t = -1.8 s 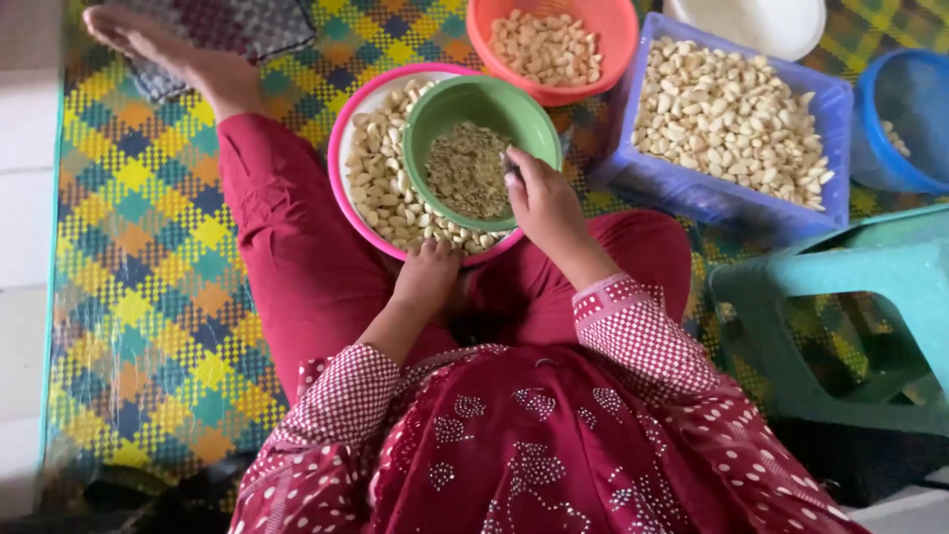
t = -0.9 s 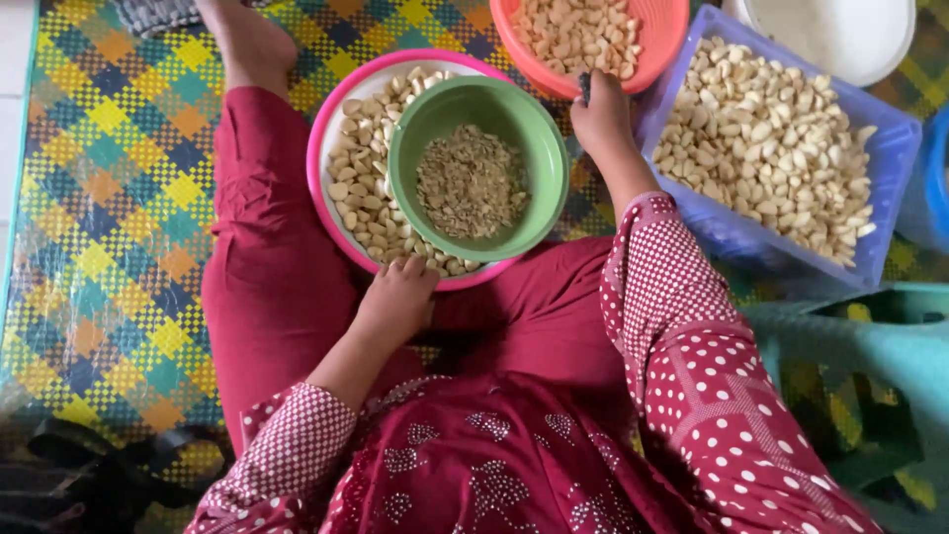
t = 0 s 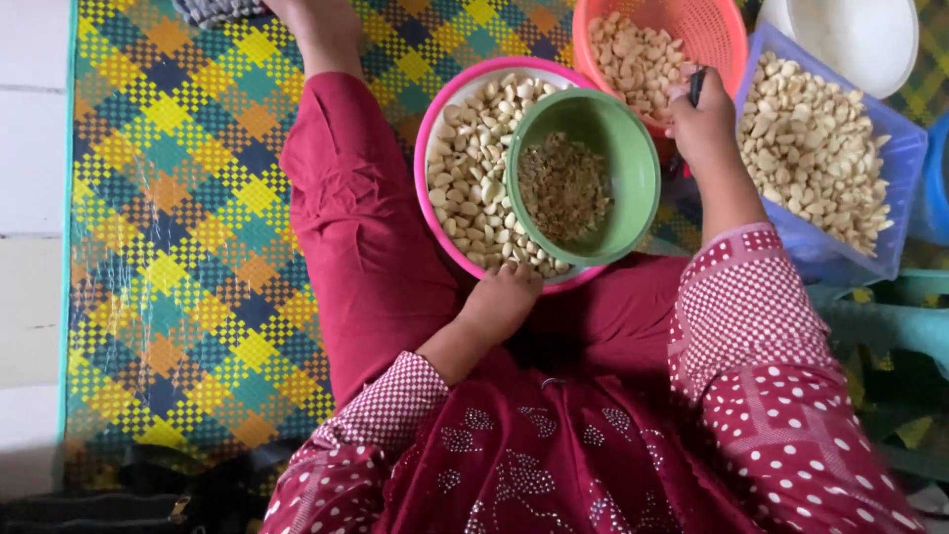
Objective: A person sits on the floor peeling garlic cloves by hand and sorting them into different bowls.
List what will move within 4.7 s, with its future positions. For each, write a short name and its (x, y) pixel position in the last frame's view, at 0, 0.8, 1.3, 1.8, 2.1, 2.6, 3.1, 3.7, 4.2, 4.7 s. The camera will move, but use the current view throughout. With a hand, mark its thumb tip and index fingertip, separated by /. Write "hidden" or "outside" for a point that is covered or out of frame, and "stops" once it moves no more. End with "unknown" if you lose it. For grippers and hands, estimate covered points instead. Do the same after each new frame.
small black-handled knife: (694, 89) (654, 228) (631, 200) (620, 212) (626, 227) (616, 222) (617, 219) (617, 223) (622, 217) (619, 215)
orange plastic colander of garlic: (660, 53) (762, 126) stops
garlic clove: hidden hidden hidden (547, 185) (577, 194) (584, 199) (590, 203) (592, 205) (598, 204) (603, 209)
left hand: (529, 291)/(532, 288) (488, 232)/(484, 225) (491, 239)/(485, 210) (542, 196)/(536, 168) (576, 212)/(570, 175) (580, 211)/(572, 188) (589, 213)/(578, 194) (593, 213)/(580, 195) (598, 213)/(586, 188) (604, 220)/(598, 198)
right hand: (681, 92)/(684, 73) (638, 228)/(631, 207) (636, 183)/(623, 150) (622, 211)/(611, 191) (621, 232)/(616, 198) (612, 231)/(613, 195) (612, 229)/(612, 195) (610, 232)/(610, 197) (623, 218)/(615, 190) (613, 222)/(611, 199)

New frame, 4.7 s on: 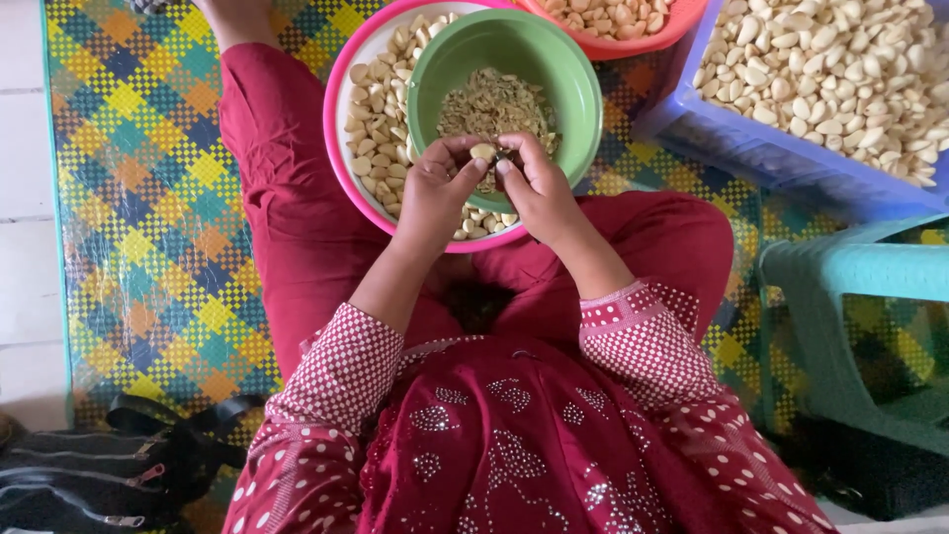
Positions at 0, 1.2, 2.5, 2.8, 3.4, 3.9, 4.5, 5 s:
left hand: (482, 164)/(477, 139) (486, 158)/(481, 135) (474, 145)/(470, 126) (473, 143)/(472, 127) (467, 144)/(473, 124) (476, 149)/(473, 131) stops
right hand: (499, 166)/(495, 139) (502, 162)/(496, 136) (498, 171)/(488, 133) (500, 170)/(487, 133) (521, 153)/(507, 133) (495, 171)/(486, 131) (496, 165)/(489, 133) (515, 155)/(506, 122)

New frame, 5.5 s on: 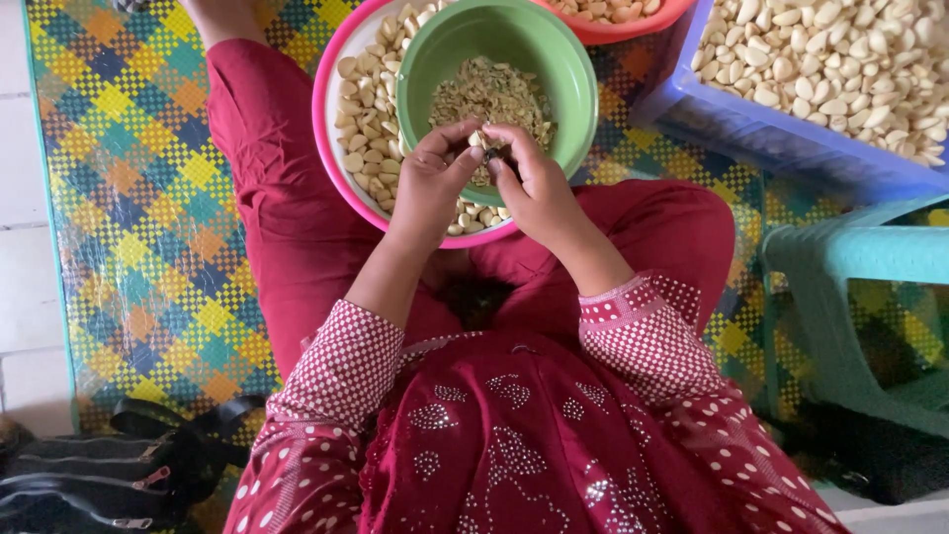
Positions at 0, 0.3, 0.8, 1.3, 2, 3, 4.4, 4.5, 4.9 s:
small black-handled knife: (498, 156) (519, 136) (498, 151) (489, 155) (522, 142) (532, 142) (510, 147) stops
left hand: (481, 151)/(473, 118) (469, 148)/(466, 117) (458, 152)/(460, 119) (469, 153)/(462, 122) (477, 131)/(477, 112) unknown
right hand: (492, 162)/(482, 126) (525, 137)/(515, 113) (496, 158)/(488, 122) (485, 168)/(477, 127) (507, 155)/(511, 130) (524, 151)/(519, 123) (508, 158)/(499, 120) (508, 160)/(500, 120) (508, 162)/(499, 128)

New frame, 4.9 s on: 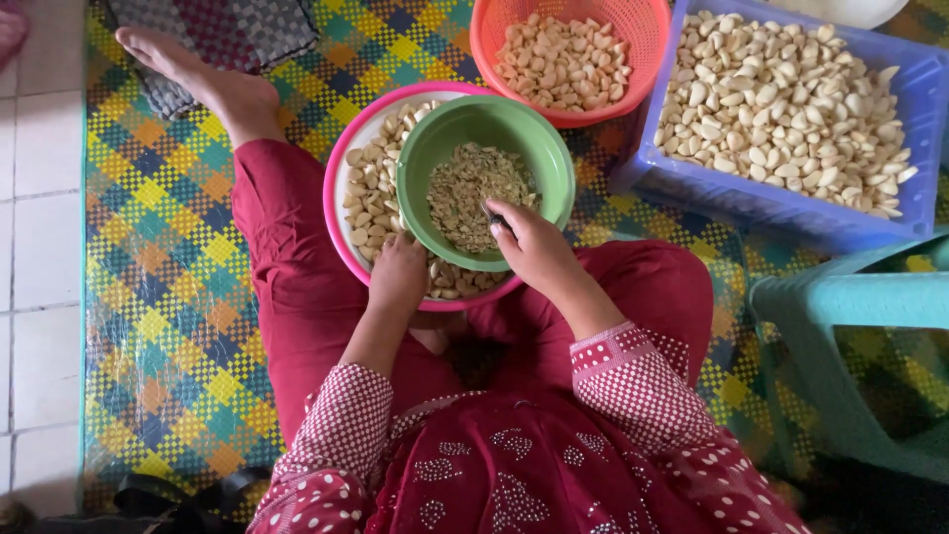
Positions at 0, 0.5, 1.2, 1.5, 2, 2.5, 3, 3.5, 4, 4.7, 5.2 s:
small black-handled knife: (497, 221) (491, 231) (497, 222) (493, 225) (484, 235) (486, 233) (501, 213) (489, 225) (519, 223) (494, 226) (511, 217)
garlic clove: hidden hidden (422, 209) (452, 212) (458, 219) (466, 221) (465, 208) (473, 208) (466, 211) (464, 206) (454, 202)
left hand: (417, 268)/(420, 251) (416, 268)/(414, 250) (428, 221)/(419, 193) (460, 224)/(451, 200) (466, 229)/(460, 202) (467, 230)/(463, 205) (463, 219)/(460, 193) (472, 219)/(470, 197) (461, 220)/(465, 193) (466, 218)/(458, 190) (452, 207)/(453, 186)
right hand: (494, 229)/(485, 201) (490, 238)/(483, 216) (493, 235)/(483, 209) (489, 233)/(478, 200) (480, 245)/(468, 210) (480, 240)/(470, 216) (500, 219)/(491, 199) (486, 233)/(475, 200) (515, 210)/(504, 194) (488, 233)/(478, 198) (506, 222)/(498, 189)

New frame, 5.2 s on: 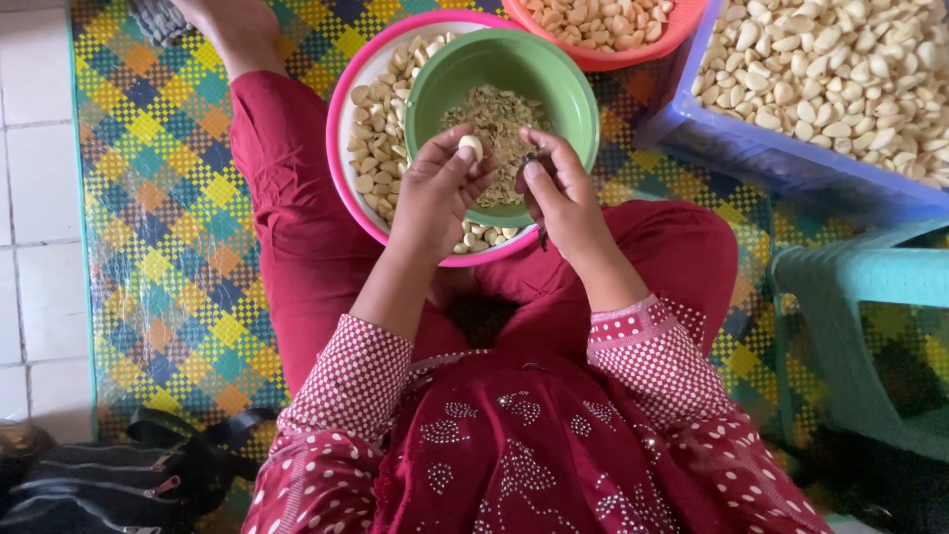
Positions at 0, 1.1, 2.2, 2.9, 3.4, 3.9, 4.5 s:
small black-handled knife: (532, 166) (571, 156) (537, 158) (502, 198) (562, 146) (623, 92) (565, 127)
garlic clove: hidden hidden (400, 177) (477, 191) hidden hidden hidden
right hand: (527, 172)/(520, 134) (570, 143)/(564, 118) (536, 160)/(527, 134) (474, 200)/(480, 184) outside (598, 93)/(602, 74) (548, 122)/(548, 106)

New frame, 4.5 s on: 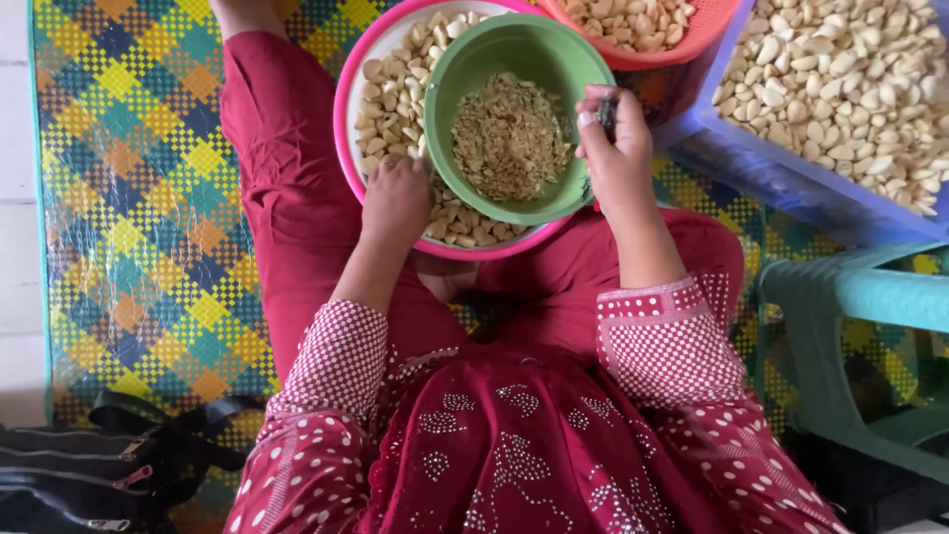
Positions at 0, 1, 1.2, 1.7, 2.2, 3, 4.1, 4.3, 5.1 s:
small black-handled knife: (603, 122) (527, 169) (521, 172) (524, 170) (541, 154) (540, 161) (603, 99) (567, 122) (501, 176)
garlic clove: hidden hidden hidden hidden hidden hidden hidden (416, 151) (470, 160)
left hand: (419, 184)/(423, 164) (490, 160)/(477, 131) (493, 163)/(480, 134) (502, 169)/(488, 140) (482, 145)/(489, 134) (476, 175)/(471, 142) (406, 168)/(403, 163) (417, 162)/(413, 141) (471, 171)/(463, 147)
right hand: (586, 115)/(587, 99) (527, 174)/(510, 135) (520, 178)/(508, 140) (523, 178)/(510, 142) (544, 159)/(530, 129) (509, 175)/(509, 146) (580, 97)/(581, 75) (545, 123)/(538, 99) (499, 181)/(485, 140)

